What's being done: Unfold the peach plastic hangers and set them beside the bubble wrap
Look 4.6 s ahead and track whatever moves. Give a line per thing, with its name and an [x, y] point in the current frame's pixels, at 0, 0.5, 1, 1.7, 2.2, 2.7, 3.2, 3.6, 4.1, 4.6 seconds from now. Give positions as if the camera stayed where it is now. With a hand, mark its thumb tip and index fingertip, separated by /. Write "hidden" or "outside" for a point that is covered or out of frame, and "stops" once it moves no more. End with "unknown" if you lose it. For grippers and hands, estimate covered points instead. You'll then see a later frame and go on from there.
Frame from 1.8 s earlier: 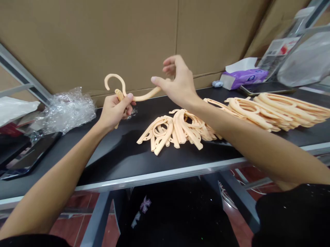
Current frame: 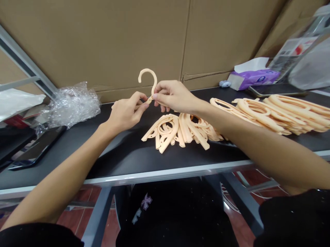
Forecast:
peach plastic hanger with hook: [154, 94] [154, 95] [154, 97] [153, 101] [153, 101] [155, 101] [155, 103] [154, 102] [153, 102] [151, 94]
peach plastic hanger arm: [134, 107] [132, 107] [132, 108] [132, 109] [131, 108] [131, 108] [130, 107] [129, 107] [129, 107] [128, 105]
left hand: [146, 105]/[146, 101] [146, 106]/[143, 103] [148, 108]/[145, 108] [148, 110]/[147, 108] [147, 110]/[146, 108] [147, 109]/[147, 108] [147, 109]/[146, 109] [147, 109]/[146, 110] [147, 108]/[146, 108] [143, 102]/[141, 101]
right hand: [152, 97]/[154, 99] [151, 96]/[155, 101] [150, 99]/[155, 102] [153, 103]/[154, 104] [152, 103]/[155, 103] [154, 103]/[154, 101] [154, 107]/[155, 104] [154, 108]/[156, 105] [151, 107]/[153, 104] [153, 102]/[154, 101]

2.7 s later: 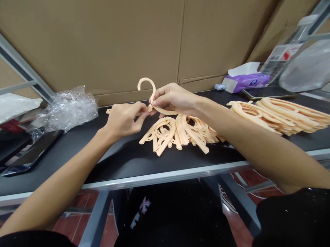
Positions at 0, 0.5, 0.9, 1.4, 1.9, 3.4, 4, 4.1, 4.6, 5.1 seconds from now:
peach plastic hanger with hook: [153, 104] [153, 106] [152, 106] [151, 105] [149, 98] [130, 106] [131, 108] [132, 109] [133, 111] [133, 112]
peach plastic hanger arm: [129, 111] [128, 111] [128, 111] [127, 110] [126, 108] [114, 112] [115, 113] [115, 114] hidden hidden
small notched peach hanger extension: [177, 113] [177, 113] [177, 113] [177, 113] [177, 113] [177, 113] [177, 114] [178, 113] [180, 111] [177, 98]
left hand: [145, 112]/[145, 111] [145, 113]/[145, 113] [145, 113]/[144, 113] [145, 112]/[144, 112] [141, 106]/[139, 104] [124, 108]/[130, 104] [126, 110]/[132, 107] [126, 111]/[132, 107] [127, 113]/[133, 109] [128, 114]/[133, 111]
right hand: [152, 106]/[152, 105] [152, 110]/[153, 108] [152, 111]/[153, 109] [149, 111]/[151, 108] [151, 105]/[152, 104] [182, 100]/[179, 99] [183, 111]/[176, 113] [183, 111]/[177, 112] [185, 112]/[179, 111] [180, 101]/[178, 98]

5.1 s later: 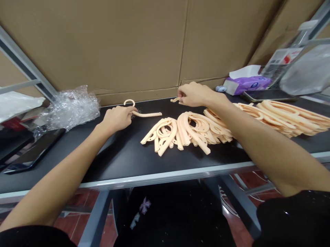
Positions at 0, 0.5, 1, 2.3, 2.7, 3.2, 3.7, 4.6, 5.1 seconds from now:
peach plastic hanger with hook: [134, 113] [133, 114] [129, 115] [130, 115] [129, 115] [129, 115] [129, 115] [127, 115] [115, 113]
peach plastic hanger arm: hidden hidden [108, 127] [115, 124] [114, 124] [113, 126] [113, 126] [113, 123] [102, 127]
small notched peach hanger extension: [179, 99] [178, 97] [174, 100] [165, 114] [165, 114] [164, 115] [164, 115] [170, 113] [159, 98]
left hand: [130, 114]/[135, 111] [129, 115]/[134, 114] [152, 116]/[152, 116] [156, 120]/[157, 122] [155, 119]/[157, 121] [155, 120]/[157, 121] [154, 120]/[157, 121] [154, 118]/[156, 116] [143, 106]/[147, 102]
right hand: [181, 102]/[179, 100] [180, 99]/[176, 98] [174, 100]/[172, 100] [165, 112]/[162, 116] [164, 113]/[163, 116] [164, 113]/[162, 116] [166, 111]/[161, 115] [175, 65]/[164, 62] [188, 84]/[183, 83]

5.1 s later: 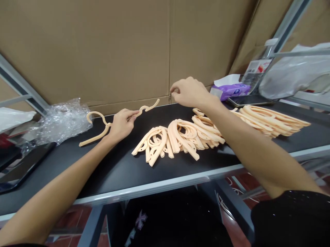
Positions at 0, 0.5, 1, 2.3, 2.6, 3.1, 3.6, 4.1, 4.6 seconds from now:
peach plastic hanger with hook: [108, 124] [115, 124] [119, 127] [112, 133] [110, 131] [108, 129] [103, 127] [105, 128] [112, 132]
peach plastic hanger arm: [95, 139] [102, 136] [103, 133] [94, 143] [98, 139] [89, 151] [85, 148] [81, 153] [93, 142]
small notched peach hanger extension: [150, 108] [155, 117] [154, 124] [151, 120] [151, 116] [149, 118] [148, 114] [150, 102] [153, 119]
left hand: [135, 115]/[139, 112] [143, 123]/[146, 123] [148, 126]/[148, 128] [144, 122]/[145, 128] [143, 118]/[144, 126] [139, 121]/[140, 128] [141, 116]/[140, 124] [143, 119]/[139, 129] [146, 126]/[144, 132]
right hand: [176, 94]/[172, 93] [155, 117]/[155, 119] [152, 120]/[154, 123] [152, 118]/[152, 120] [152, 116]/[154, 119] [155, 116]/[154, 121] [149, 113]/[149, 116] [147, 103]/[143, 104] [150, 118]/[154, 123]

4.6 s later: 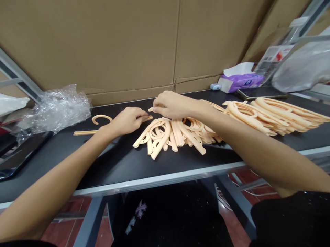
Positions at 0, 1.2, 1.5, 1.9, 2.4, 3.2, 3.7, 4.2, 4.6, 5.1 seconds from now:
peach plastic hanger with hook: [111, 122] [114, 124] [114, 125] [114, 124] [114, 124] [114, 121] [110, 116] stops
small notched peach hanger extension: [156, 109] [157, 115] [157, 116] [156, 115] [155, 116] [154, 115] [156, 96] [156, 96] [156, 103] [157, 108]
left hand: [148, 117]/[146, 123] [148, 117]/[148, 122] [147, 118]/[149, 122] [147, 117]/[148, 123] [148, 117]/[147, 123] [148, 116]/[148, 123] [141, 106]/[147, 103] [140, 107]/[146, 102] [144, 111]/[143, 110] [142, 115]/[145, 114]
right hand: [152, 109]/[157, 114] [156, 114]/[157, 120] [157, 114]/[157, 120] [158, 113]/[159, 120] [159, 111]/[159, 119] [158, 111]/[159, 118] [159, 91]/[156, 93] [169, 83]/[163, 89] [191, 100]/[186, 101] [190, 112]/[187, 111]

